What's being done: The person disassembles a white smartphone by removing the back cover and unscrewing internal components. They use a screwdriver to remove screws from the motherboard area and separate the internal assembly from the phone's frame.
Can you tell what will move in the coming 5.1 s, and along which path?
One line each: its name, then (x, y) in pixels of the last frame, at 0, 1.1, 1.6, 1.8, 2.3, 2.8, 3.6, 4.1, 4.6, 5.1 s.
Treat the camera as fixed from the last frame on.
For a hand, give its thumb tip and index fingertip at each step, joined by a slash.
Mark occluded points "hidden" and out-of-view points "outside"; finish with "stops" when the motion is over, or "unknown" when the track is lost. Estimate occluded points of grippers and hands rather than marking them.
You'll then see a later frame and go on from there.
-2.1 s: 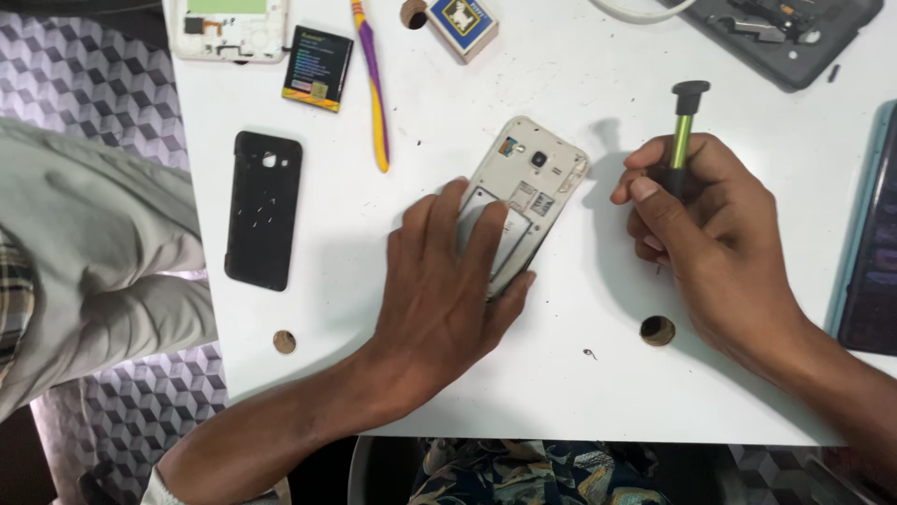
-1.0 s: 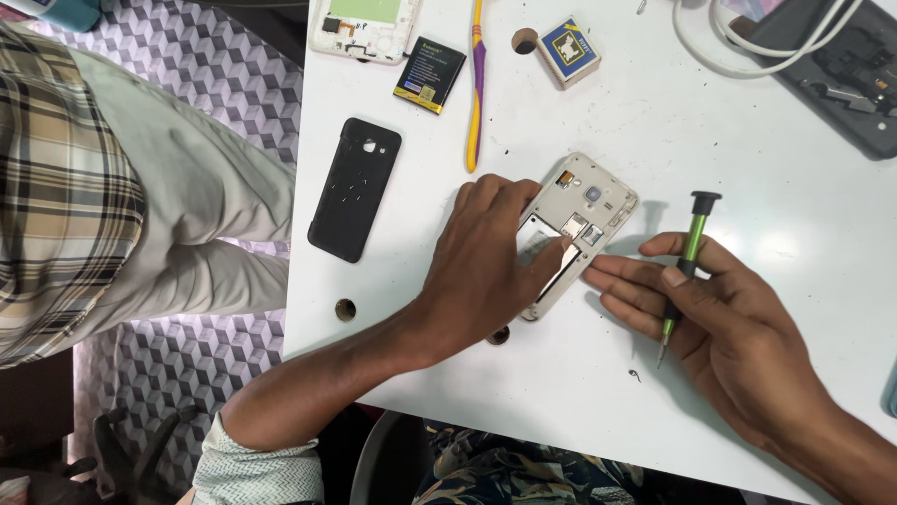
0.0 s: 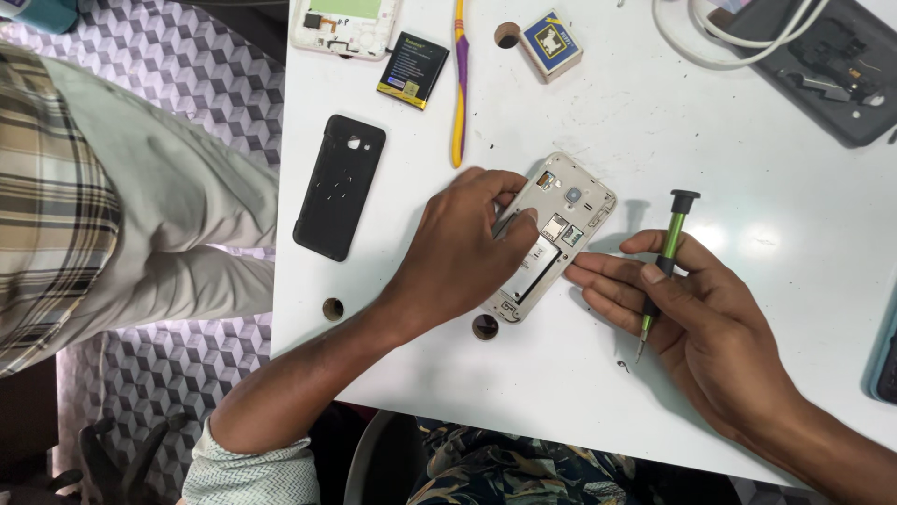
green and black screwdriver: (662, 272) (678, 272) (675, 270) (675, 271) (670, 265) (675, 257) (689, 254) (692, 247) (686, 242) (715, 237)
white smartphone housing frame: (544, 237) (555, 242) (542, 247) (545, 253) (590, 263) (615, 261) (607, 268) (610, 261) (606, 252) (640, 228)
smartphone screen and motherboard assembly: (540, 244) (551, 248) (538, 252) (542, 258) (593, 265) (616, 261) (607, 268) (611, 261) (608, 252) (645, 231)
left hand: (534, 215)/(521, 190) (540, 208)/(548, 176) (534, 210)/(535, 172) (542, 225)/(553, 182) (588, 303)/(588, 202) (609, 309)/(602, 196) (559, 265)/(565, 236) (567, 259)/(577, 202) (562, 238)/(578, 203) (583, 276)/(605, 231)
right hand: (654, 267)/(620, 255) (669, 261)/(635, 246) (665, 261)/(630, 248) (667, 262)/(631, 250) (670, 262)/(639, 249) (689, 243)/(642, 209) (708, 240)/(650, 209) (697, 238)/(654, 207) (682, 236)/(650, 194) (705, 225)/(684, 182)

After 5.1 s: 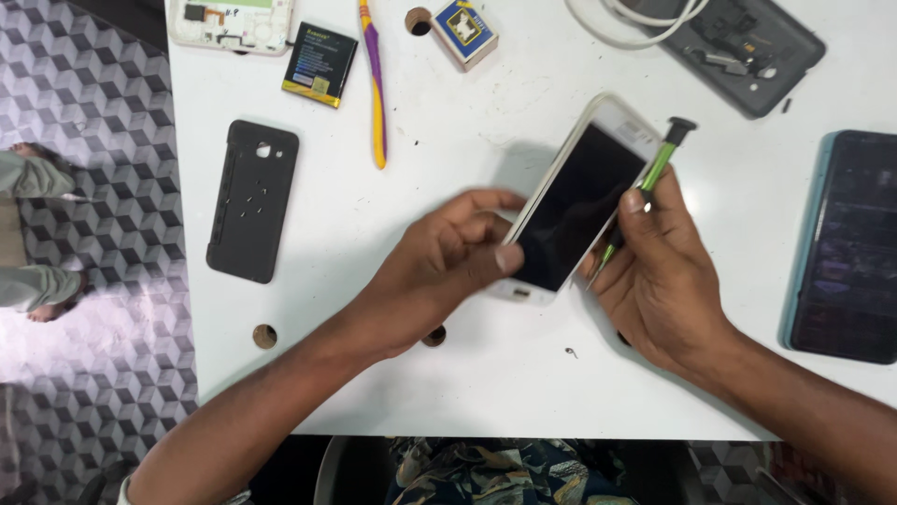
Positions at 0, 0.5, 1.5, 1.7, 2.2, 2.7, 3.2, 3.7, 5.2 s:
green and black screwdriver: (638, 201) (661, 198) (670, 200) (665, 201) (661, 203) (673, 195) (683, 179) (640, 182) (678, 180)
white smartphone housing frame: (569, 201) (593, 185) (607, 184) (603, 184) (588, 183) (583, 172) (578, 171) (545, 193) (552, 191)
smartphone screen and motherboard assembly: (575, 203) (597, 187) (614, 186) (611, 189) (601, 193) (607, 193) (606, 195) (570, 187) (568, 198)
left hand: (522, 256)/(536, 207) (518, 256)/(541, 204) (519, 271)/(550, 195) (525, 279)/(549, 198) (513, 282)/(532, 204) (477, 286)/(556, 239) (528, 249)/(551, 212) (487, 211)/(507, 187) (506, 252)/(516, 196)
right hand: (628, 190)/(604, 151) (658, 187)/(634, 151) (669, 184)/(642, 146) (667, 181)/(634, 149) (660, 190)/(633, 153) (664, 177)/(637, 140) (657, 191)/(631, 150) (623, 178)/(601, 144) (672, 170)/(640, 123)

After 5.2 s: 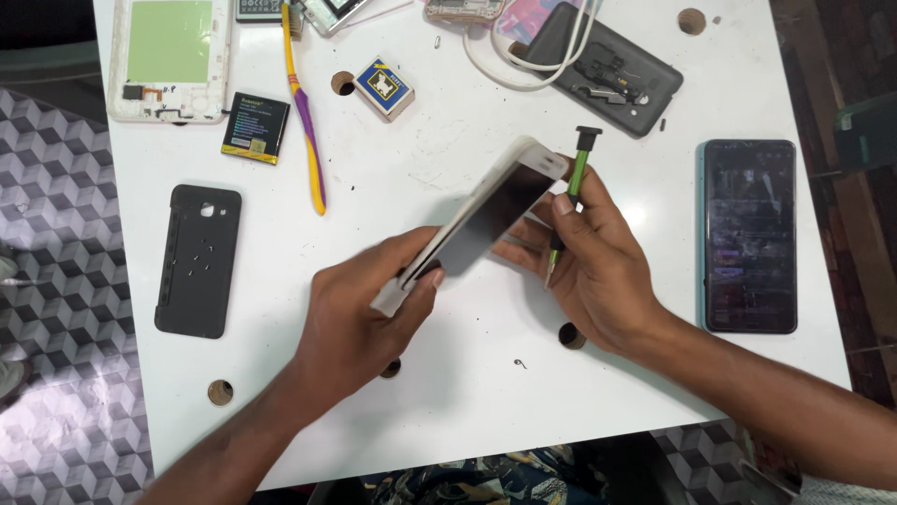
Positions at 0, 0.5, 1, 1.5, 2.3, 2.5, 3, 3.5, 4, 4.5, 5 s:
green and black screwdriver: (568, 203) (571, 195) (559, 200) (542, 217) (535, 217) (553, 203) (543, 223) (538, 228) stops
white smartphone housing frame: (468, 224) (483, 224) (483, 246) (468, 281) (458, 274) (457, 245) (441, 252) (438, 250) (441, 237) stops
smartphone screen and motherboard assembly: (482, 229) (474, 228) (474, 254) (461, 290) (451, 282) (450, 251) (434, 257) (429, 253) (434, 239) stops
left hand: (436, 283)/(437, 232) (444, 298)/(462, 261) (469, 318)/(454, 272) (441, 295)/(434, 263) (431, 287)/(415, 261) (405, 286)/(392, 270) (396, 278)/(365, 269) (387, 262)/(351, 245) (382, 266)/(353, 230) (377, 257)/(348, 231) (382, 266)/(344, 240)
right hand: (560, 196)/(530, 161) (575, 176)/(523, 151) (548, 196)/(509, 172) (527, 227)/(489, 202) (522, 225)/(490, 195) (535, 209)/(506, 175) (526, 233)/(503, 192) (517, 237)/(500, 191) (518, 225)/(505, 180) (522, 230)/(506, 188) (518, 230)/(502, 186)

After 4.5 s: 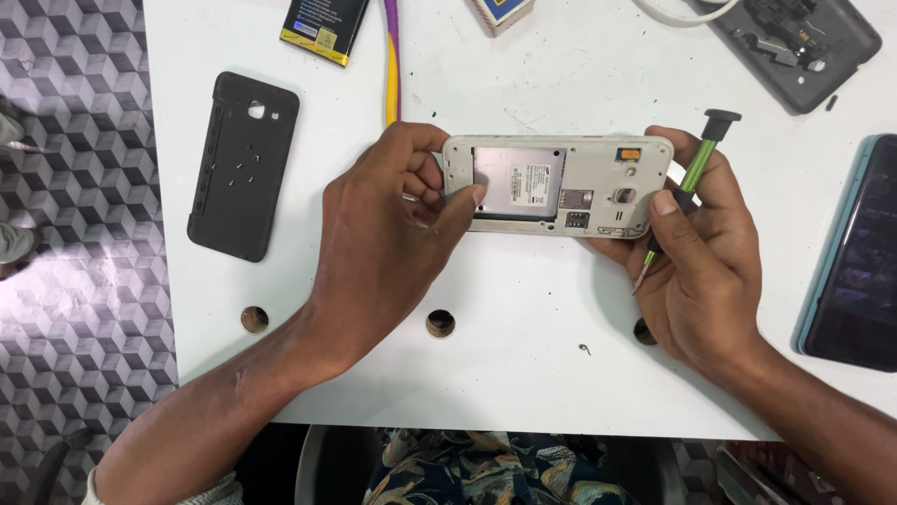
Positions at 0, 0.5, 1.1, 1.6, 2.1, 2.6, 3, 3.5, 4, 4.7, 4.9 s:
white smartphone housing frame: (555, 185) (553, 189) (550, 193) (551, 194) (548, 198) (550, 197) (550, 200) (561, 205) (570, 210) stops
smartphone screen and motherboard assembly: (547, 185) (544, 189) (541, 191) (543, 195) (540, 199) (540, 198) (541, 201) (552, 208) (564, 215) stops
left hand: (478, 193)/(451, 155) (480, 205)/(444, 166) (487, 200)/(445, 162) (486, 198)/(463, 169) (490, 196)/(457, 172) (493, 194)/(455, 180) (493, 194)/(458, 179) (507, 230)/(479, 168) (550, 287)/(557, 241) (561, 280)/(559, 234) (563, 287)/(560, 232)
right hand: (663, 196)/(651, 138) (657, 195)/(646, 134) (649, 199)/(643, 136) (653, 198)/(645, 129) (641, 203)/(638, 135) (642, 204)/(637, 139) (640, 206)/(643, 136) (651, 202)/(638, 137) (663, 202)/(636, 141) (676, 194)/(631, 145) (680, 192)/(635, 139)

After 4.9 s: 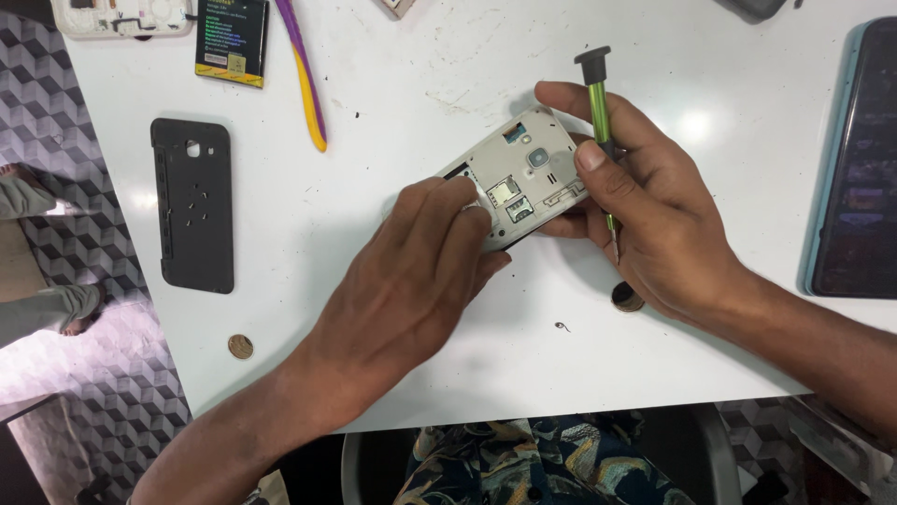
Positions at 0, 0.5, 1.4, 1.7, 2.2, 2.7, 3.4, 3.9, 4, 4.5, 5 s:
green and black screwdriver: (604, 147) (613, 149) (668, 142) (645, 158) (614, 174) (607, 179) (593, 180) (606, 176) (605, 175) (614, 159) (620, 148)
white smartphone housing frame: (486, 189) (487, 190) (497, 184) (501, 184) (497, 176) (457, 157) (381, 129) (401, 134) (427, 152) (495, 175) (442, 163)
smartphone screen and motherboard assembly: (484, 198) (484, 199) (495, 195) (501, 198) (505, 210) (500, 207) (490, 210) (487, 223) (489, 214) stops
left hand: (496, 272)/(475, 218) (481, 276)/(468, 239) (484, 254)/(486, 214) (496, 270)/(493, 210) (490, 256)/(490, 194) (422, 204)/(422, 157) (296, 141)/(337, 114) (340, 184)/(352, 111) (369, 200)/(379, 121) (440, 227)/(447, 143) (397, 192)/(400, 125)
right hand: (589, 148)/(541, 98) (589, 167)/(559, 106) (609, 160)/(612, 138) (602, 193)/(589, 147) (563, 201)/(577, 111) (561, 206)/(576, 146) (544, 207)/(552, 158) (562, 199)/(555, 175) (568, 196)/(563, 180) (566, 188)/(568, 167) (591, 159)/(577, 151)

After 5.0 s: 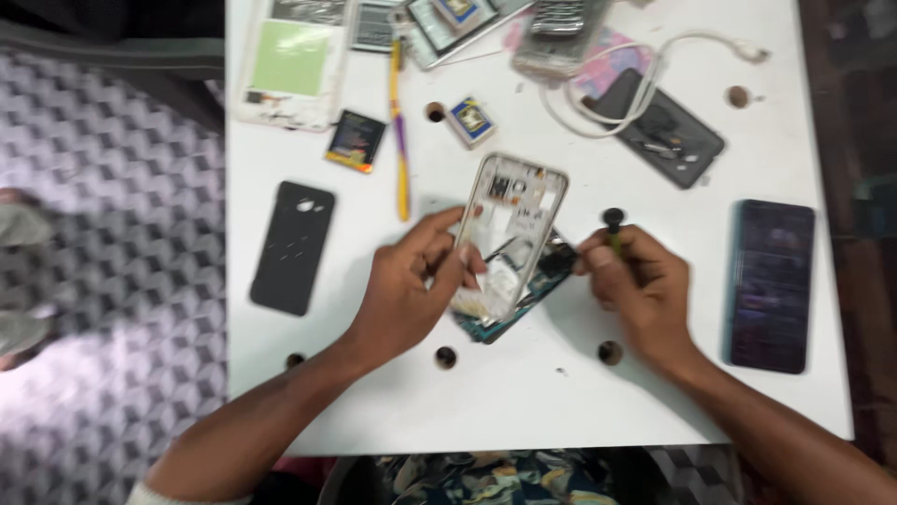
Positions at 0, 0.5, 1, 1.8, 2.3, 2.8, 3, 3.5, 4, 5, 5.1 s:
green and black screwdriver: (617, 252) (587, 328) (554, 377) (572, 379) (526, 433) (544, 442) (595, 408) (659, 354) (584, 290) (564, 309) (562, 312)
white smartphone housing frame: (505, 238) (334, 283) (340, 296) (334, 277) (337, 268) stops
left hand: (469, 252)/(478, 208) (297, 297)/(300, 248) (322, 310)/(293, 277) (361, 319)/(303, 281) (376, 344)/(348, 295) (455, 358)/(424, 290) (468, 367)/(433, 295) (475, 363)/(454, 311) (469, 359)/(445, 316) (452, 368)/(486, 337) (450, 372)/(489, 342)
right hand: (599, 256)/(586, 250) (562, 310)/(560, 303) (543, 352)/(538, 339) (558, 365)/(554, 341) (510, 434)/(502, 419) (515, 457)/(512, 462) (568, 418)/(568, 413) (631, 347)/(635, 335) (542, 327)/(568, 294) (544, 319)/(534, 289) (546, 322)/(533, 294)

